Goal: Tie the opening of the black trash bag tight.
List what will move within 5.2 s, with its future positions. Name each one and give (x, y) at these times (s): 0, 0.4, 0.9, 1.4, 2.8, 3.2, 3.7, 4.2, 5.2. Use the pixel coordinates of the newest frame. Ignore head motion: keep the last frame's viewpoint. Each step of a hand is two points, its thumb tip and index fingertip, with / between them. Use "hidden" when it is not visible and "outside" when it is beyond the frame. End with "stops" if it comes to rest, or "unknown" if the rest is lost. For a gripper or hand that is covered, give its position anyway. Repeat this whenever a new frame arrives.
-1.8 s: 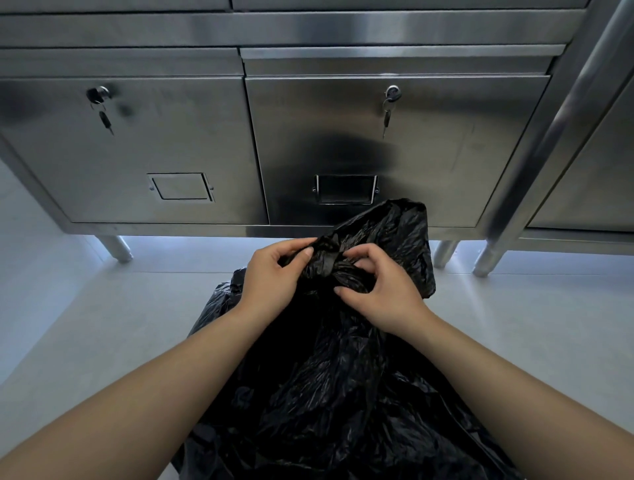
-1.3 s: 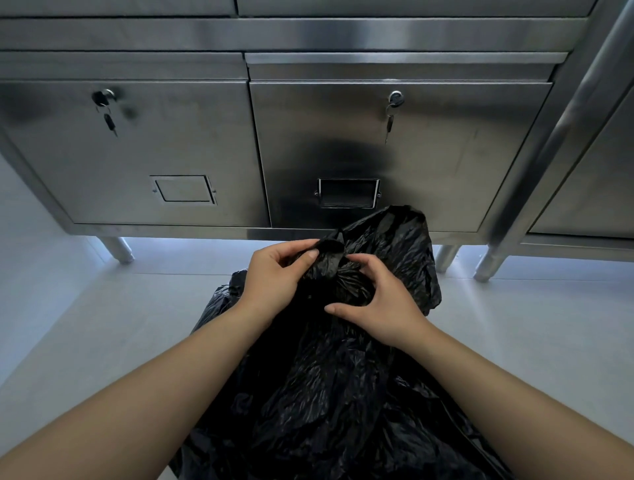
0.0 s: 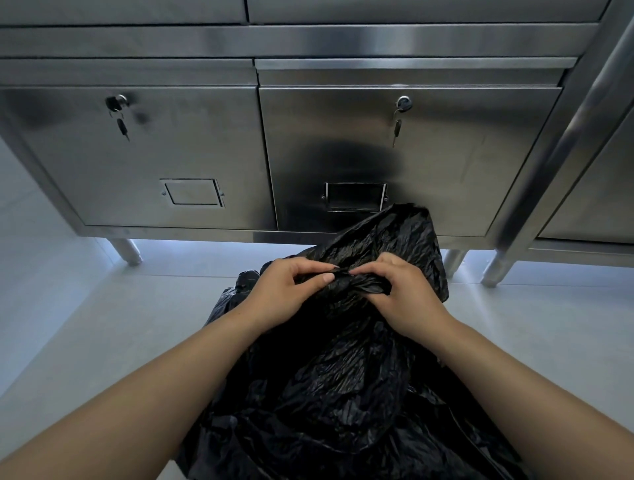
black trash bag: (342, 376) (346, 377) (344, 377) (345, 377) (345, 377) (345, 378) (343, 380) (350, 386) (362, 405)
left hand: (333, 275)/(340, 266) (341, 278)/(347, 262) (338, 280)/(342, 273) (344, 281)/(348, 263) (341, 270)/(340, 272) (332, 259)/(348, 259) (348, 291)/(344, 278) (350, 272)/(353, 258) (377, 335)/(379, 325)
right hand: (353, 286)/(346, 270) (351, 284)/(346, 266) (342, 284)/(342, 265) (350, 274)/(348, 266) (356, 280)/(355, 263) (348, 275)/(356, 272) (352, 277)/(358, 279) (378, 262)/(383, 264) (418, 314)/(423, 312)

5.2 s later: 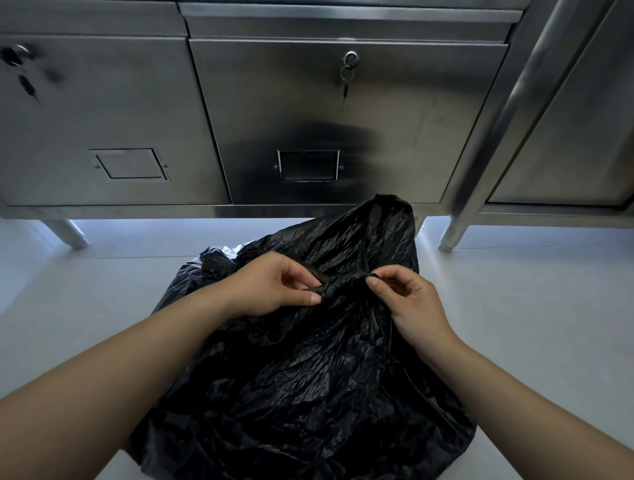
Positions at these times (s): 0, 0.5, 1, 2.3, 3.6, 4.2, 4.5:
black trash bag: (307, 371) (304, 358) (307, 358) (313, 368) (312, 369) (314, 364) (311, 357)
left hand: (322, 302)/(324, 293) (292, 255)/(283, 256) (297, 250)/(298, 256) (317, 292)/(318, 292) (321, 299)/(324, 294) (310, 254)/(313, 257) (275, 236)/(276, 236)
right hand: (364, 280)/(367, 278) (393, 272)/(396, 276) (371, 280)/(378, 281) (385, 297)/(391, 297) (374, 299)/(383, 290) (398, 282)/(403, 280) (443, 274)/(446, 273)

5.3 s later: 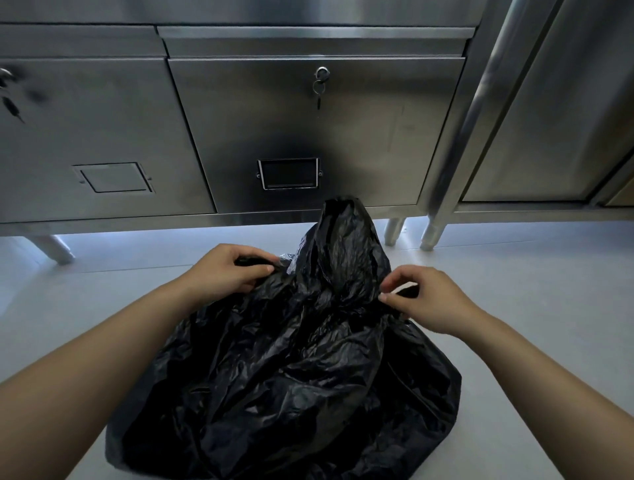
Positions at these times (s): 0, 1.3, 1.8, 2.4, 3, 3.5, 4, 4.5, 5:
black trash bag: (287, 364) (297, 365) (296, 353) (291, 341) (307, 339) (309, 341) (306, 352) (303, 352) (304, 359)
left hand: (274, 265)/(283, 262) (277, 261)/(275, 267) (250, 243)/(255, 244) (248, 215)/(256, 224) (311, 239)/(315, 229) (335, 252)/(338, 241) (324, 260)/(321, 250) (320, 269)/(314, 248) (325, 313)/(325, 281)
right hand: (379, 294)/(384, 291) (388, 284)/(391, 283) (418, 265)/(421, 268) (397, 235)/(409, 206) (368, 242)/(377, 218) (332, 260)/(338, 253) (327, 272)/(331, 263) (335, 267)/(333, 241) (360, 266)/(360, 243)

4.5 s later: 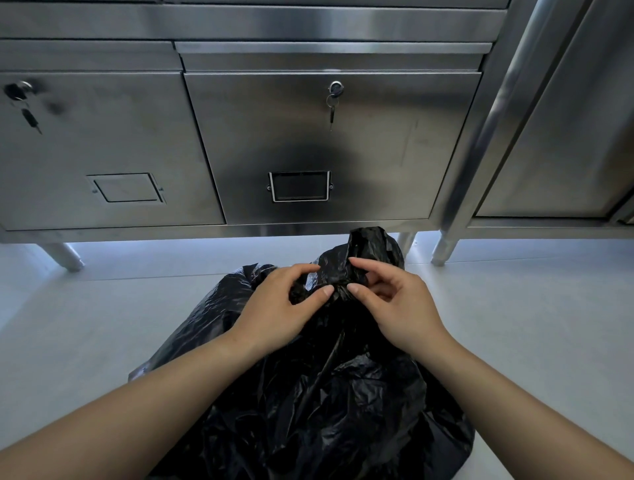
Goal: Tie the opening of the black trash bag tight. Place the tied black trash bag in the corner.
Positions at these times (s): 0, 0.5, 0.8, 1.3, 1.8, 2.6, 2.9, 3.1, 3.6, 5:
black trash bag: (312, 376) (313, 382) (318, 381) (312, 383) (278, 401) (259, 358) (236, 350) (154, 291) hidden hidden
left hand: (332, 288)/(326, 264) (336, 333)/(336, 299) (330, 299)/(336, 288) (334, 312)/(330, 286) (275, 336)/(280, 304) (257, 327)/(252, 299) (201, 316)/(211, 303) (82, 243)/(129, 248) unknown
right hand: (347, 286)/(346, 259) (373, 284)/(373, 260) (364, 303)/(362, 288) (335, 325)/(337, 305) (271, 355)/(265, 299) (269, 331)/(253, 302) (266, 275)/(256, 243) (238, 155)/(223, 111) unknown

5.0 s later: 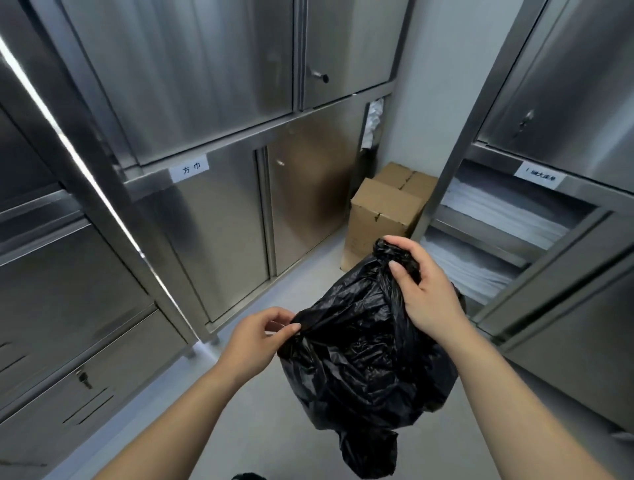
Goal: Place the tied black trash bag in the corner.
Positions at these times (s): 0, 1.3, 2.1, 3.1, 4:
black trash bag: (369, 351) (382, 159) (411, 68) (439, 3) (451, 17)
left hand: (298, 327)/(300, 328) (335, 154)/(336, 155) outside outside outside
right hand: (390, 260)/(382, 238) (419, 113)/(416, 99) (456, 12)/outside outside outside

